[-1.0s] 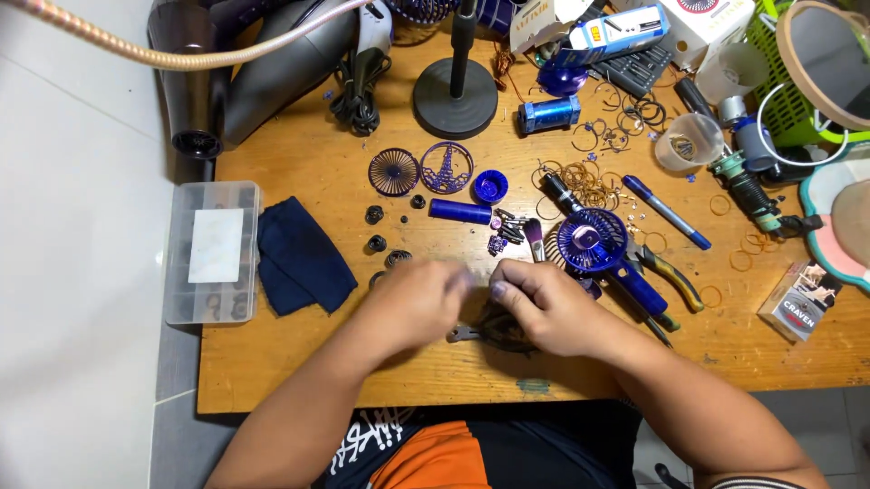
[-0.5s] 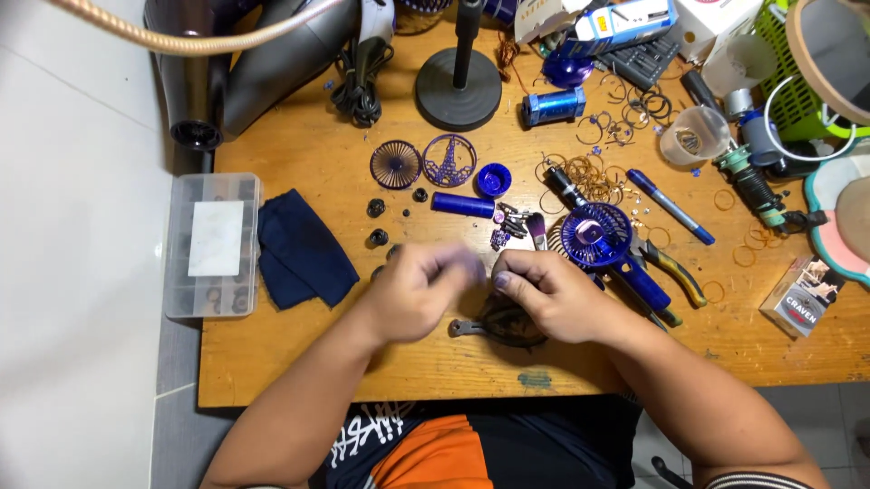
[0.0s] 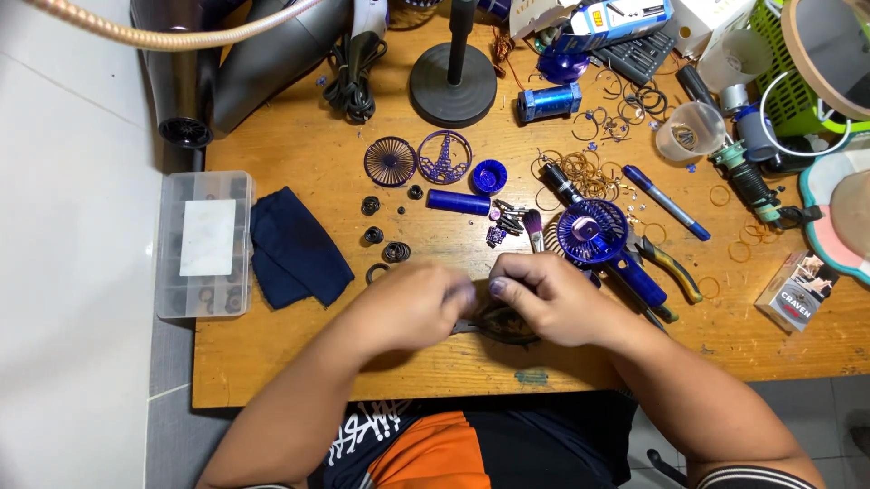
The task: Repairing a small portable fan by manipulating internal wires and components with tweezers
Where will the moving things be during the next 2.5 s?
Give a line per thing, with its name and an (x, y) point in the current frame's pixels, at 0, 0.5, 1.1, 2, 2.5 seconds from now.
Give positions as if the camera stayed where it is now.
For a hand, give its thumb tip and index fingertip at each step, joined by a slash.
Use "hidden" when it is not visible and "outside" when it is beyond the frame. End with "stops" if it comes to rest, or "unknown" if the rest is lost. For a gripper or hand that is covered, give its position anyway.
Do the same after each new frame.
thin metal tweezers: (470, 247) (468, 233) (473, 265) (459, 260) (480, 283)
small black fan component with wires: (491, 280) (490, 267) (490, 277) (487, 269) (506, 293)
left hand: (462, 298)/(472, 305) (458, 260)/(472, 275) (464, 277)/(462, 292) (478, 258)/(481, 260) (491, 286)/(488, 277)
right hand: (494, 283)/(493, 297) (496, 274)/(492, 289) (495, 279)/(497, 294) (490, 275)/(489, 287) (468, 69)/(487, 32)

